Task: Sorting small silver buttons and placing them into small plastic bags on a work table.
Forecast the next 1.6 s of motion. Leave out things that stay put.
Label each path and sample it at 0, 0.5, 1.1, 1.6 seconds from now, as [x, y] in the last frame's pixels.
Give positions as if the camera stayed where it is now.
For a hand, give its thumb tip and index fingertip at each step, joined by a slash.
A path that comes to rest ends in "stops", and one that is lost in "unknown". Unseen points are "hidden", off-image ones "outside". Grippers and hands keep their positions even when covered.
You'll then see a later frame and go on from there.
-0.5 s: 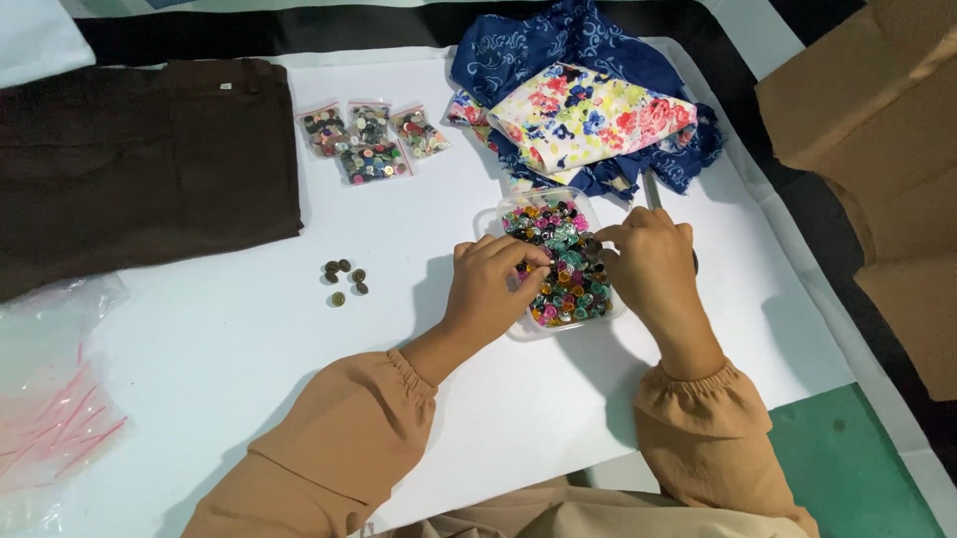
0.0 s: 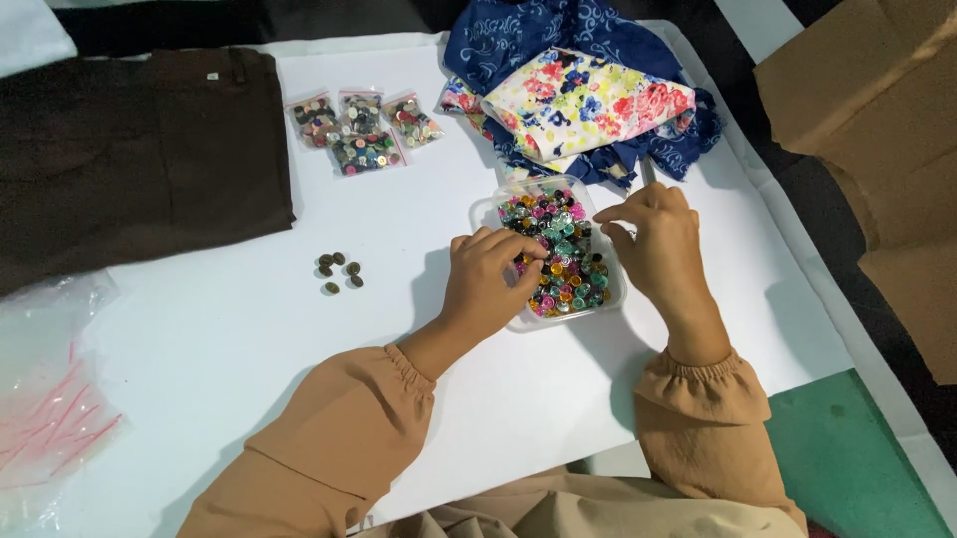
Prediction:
small dark button: hidden hidden [564, 255] [447, 259]
left hand: [535, 264]/[541, 258] [535, 268]/[541, 263] [539, 275]/[545, 268] [411, 296]/[415, 294]
right hand: [612, 231]/[602, 225] [589, 253]/[583, 241] [572, 256]/[568, 246] [455, 256]/[452, 252]

